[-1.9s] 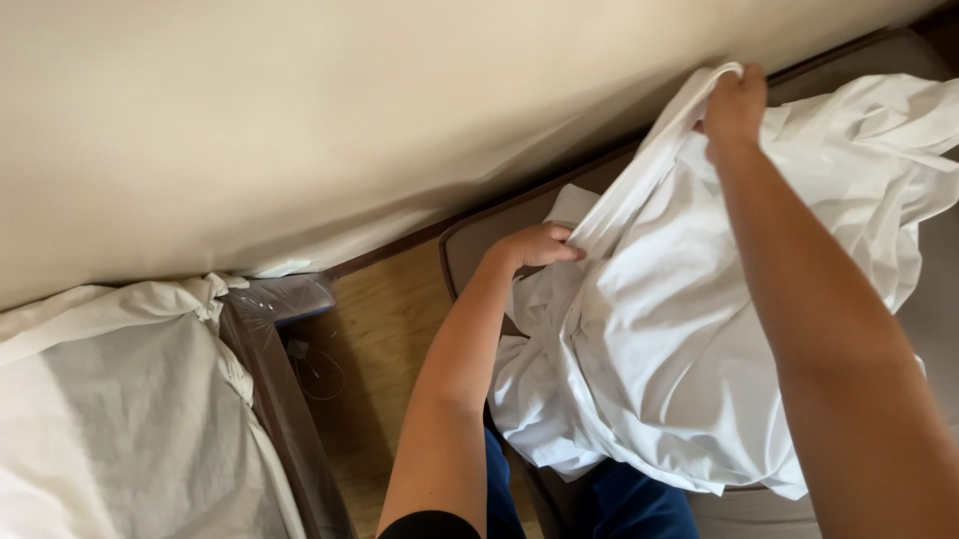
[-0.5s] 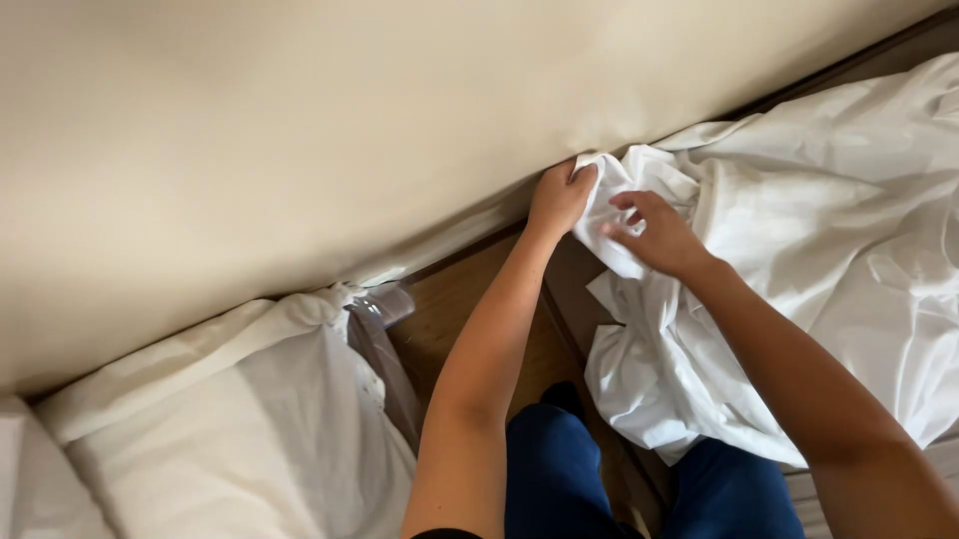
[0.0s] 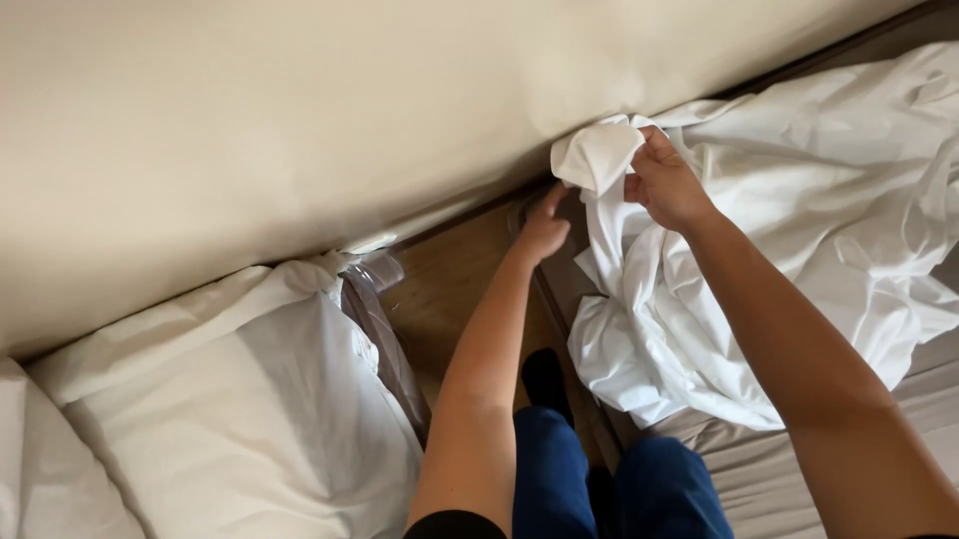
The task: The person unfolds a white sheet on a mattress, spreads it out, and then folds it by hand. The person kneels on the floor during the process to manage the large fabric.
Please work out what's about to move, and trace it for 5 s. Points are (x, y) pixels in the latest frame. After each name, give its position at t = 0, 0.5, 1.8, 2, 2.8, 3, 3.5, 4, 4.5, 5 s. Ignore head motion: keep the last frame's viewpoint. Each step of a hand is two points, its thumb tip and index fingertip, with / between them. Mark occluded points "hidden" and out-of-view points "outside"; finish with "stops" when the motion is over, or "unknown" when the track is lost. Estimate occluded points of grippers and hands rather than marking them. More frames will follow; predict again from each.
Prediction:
white sheet: (787, 232) (775, 234) (707, 212) (715, 206) (668, 175) (655, 172) (704, 167) (739, 184) (732, 216) (784, 260)
left hand: (560, 231)/(562, 188) (579, 223)/(585, 213) (441, 177)/(411, 175) (541, 236)/(514, 226) (626, 276)/(602, 236) (660, 305)/(631, 271) (724, 267)/(708, 267) (781, 220)/(753, 242) (833, 317)/(787, 249) (828, 316)/(826, 290)
right hand: (634, 159)/(629, 148) (644, 128)/(639, 117) (585, 239)/(598, 217) (583, 293)/(600, 278) (696, 221)/(686, 220) (688, 194)/(682, 195) (701, 235)/(707, 205) (818, 307)/(833, 298) (926, 284)/(908, 268) outside

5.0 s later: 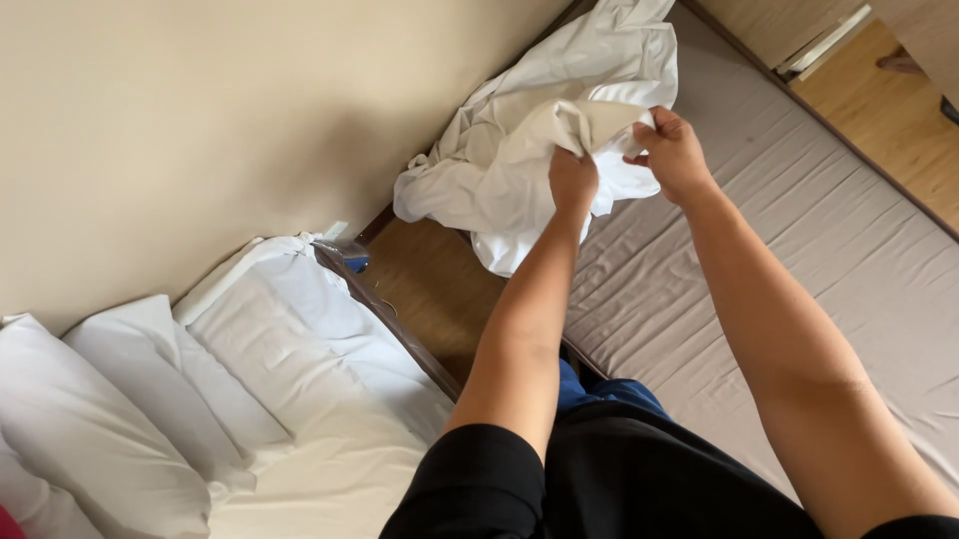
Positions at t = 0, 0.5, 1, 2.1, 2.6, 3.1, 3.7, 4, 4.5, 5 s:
white sheet: (539, 135) (602, 135) (609, 154) (713, 167) (654, 149) (697, 151) (670, 142) (700, 175) (725, 179) (707, 184)
left hand: (583, 157)/(581, 146) (602, 120)/(602, 122) (635, 107)/(647, 98) (721, 46)/(734, 26) (697, 57)/(709, 38) (705, 78)/(729, 44) (708, 126)/(688, 146) (697, 133)/(689, 140) (698, 143)/(694, 141) (816, 36)/(823, 33)
right hand: (639, 127)/(628, 122) (625, 159)/(633, 147) (620, 168)/(627, 181) (682, 189)/(679, 188) (678, 148)/(678, 149) (780, 74)/(769, 81) (810, 45)/(792, 43) (868, 27)/(848, 38) (957, 1)/(935, 20) (720, 161)/(713, 132)

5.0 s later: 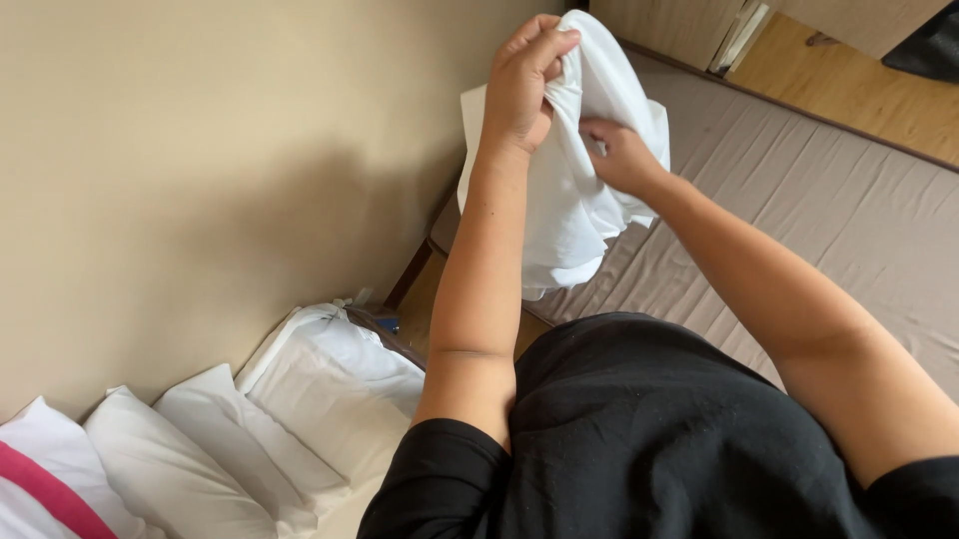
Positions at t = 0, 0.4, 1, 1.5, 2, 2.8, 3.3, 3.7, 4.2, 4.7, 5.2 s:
white sheet: (562, 172) (571, 159) (566, 164) (565, 160) (556, 169) (598, 181) (587, 186) (598, 204) (598, 201) (651, 198) (629, 199)
left hand: (564, 39)/(570, 35) (528, 29)/(530, 35) (604, 126)/(602, 116) (545, 119)/(546, 108) (548, 90)/(558, 84) (623, 101)/(638, 101) (552, 91)/(562, 89) (596, 139)/(600, 131) (596, 180)/(595, 185) (686, 137)/(686, 131) (601, 144)/(606, 136)
right hand: (585, 153)/(575, 131) (647, 97)/(641, 94) (650, 5)/(653, 34) (664, 23)/(677, 27) (568, 137)/(569, 133) (628, 156)/(648, 140) (661, 133)/(654, 139) (638, 125)/(637, 129) (723, 74)/(720, 80) (671, 161)/(682, 155) (798, 153)/(805, 147)

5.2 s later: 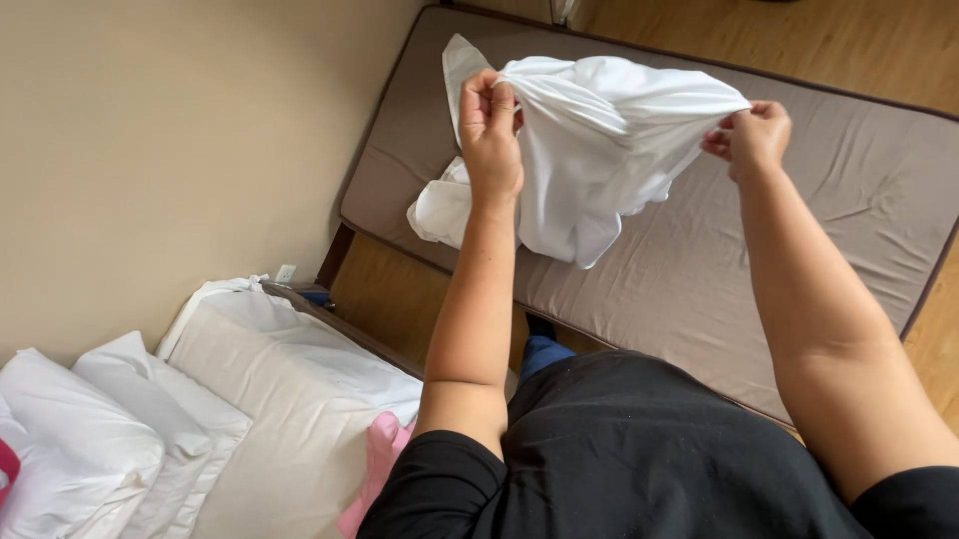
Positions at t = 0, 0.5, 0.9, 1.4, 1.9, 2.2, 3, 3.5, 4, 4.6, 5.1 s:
white sheet: (562, 157) (544, 164) (502, 182) (565, 187) (631, 181) (610, 198) (586, 224) (623, 241) (624, 307) (587, 338) (489, 294)
left hand: (506, 89)/(509, 81) (511, 91)/(520, 87) (555, 138)/(548, 116) (671, 174)/(666, 178) (751, 171)/(754, 162) (722, 193)/(732, 185) (731, 235)/(736, 234) (804, 222)/(806, 217) (747, 288)/(749, 271) (734, 310)/(734, 299) (612, 318)/(613, 296)
right hand: (739, 113)/(746, 107) (639, 98)/(622, 109) (654, 104)/(643, 120) (781, 79)/(760, 87) (783, 171)/(793, 122) (769, 199)/(769, 197) (734, 273)/(733, 266) (779, 271)/(776, 254) (828, 227)/(812, 211) (777, 321)/(777, 292) (643, 269)/(636, 270)

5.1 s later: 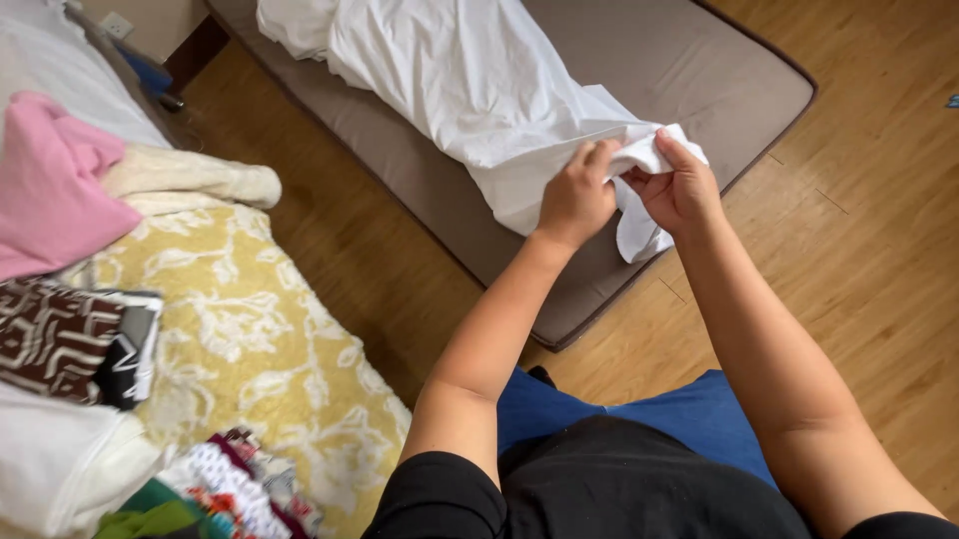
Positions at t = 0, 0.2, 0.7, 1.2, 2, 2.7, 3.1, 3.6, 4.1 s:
white sheet: (479, 90) (487, 78) (522, 73) (547, 76) (588, 94) (531, 124) (519, 136) (511, 128) (510, 112)
left hand: (603, 179)/(617, 152) (558, 164)/(558, 152) (530, 129)/(541, 114) (539, 152)/(545, 128) (535, 150)/(553, 146) (537, 187)/(544, 185) (532, 192)/(526, 194) (565, 228)/(564, 233) (603, 137)/(581, 155)
right hand: (667, 131)/(657, 132) (693, 97)/(680, 95) (654, 109)/(615, 112) (530, 156)/(527, 167) (621, 167)/(631, 122) (566, 210)/(566, 207) (599, 184)/(601, 179) (639, 173)/(642, 185) (593, 207)/(589, 193)

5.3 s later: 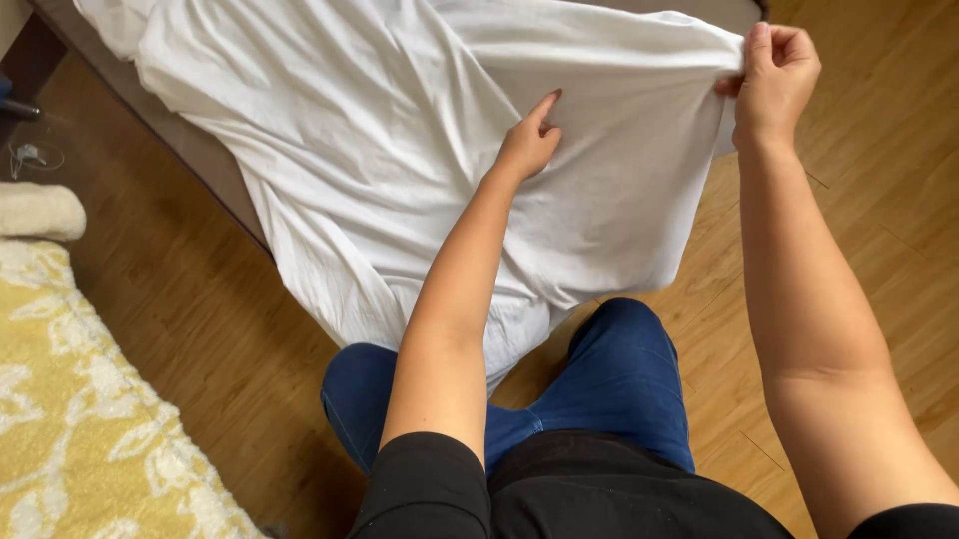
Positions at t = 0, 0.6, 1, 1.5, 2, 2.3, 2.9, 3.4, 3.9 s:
white sheet: (435, 150) (436, 25) (470, 23) (480, 54) outside outside outside outside outside
left hand: (553, 134)/(557, 94) (585, 1)/outside (608, 19)/(613, 16) (652, 31)/(663, 20) (626, 31)/outside outside outside outside outside
right hand: (764, 24)/(754, 40) (712, 25)/(712, 9) outside (642, 47)/(640, 52) outside outside outside outside outside

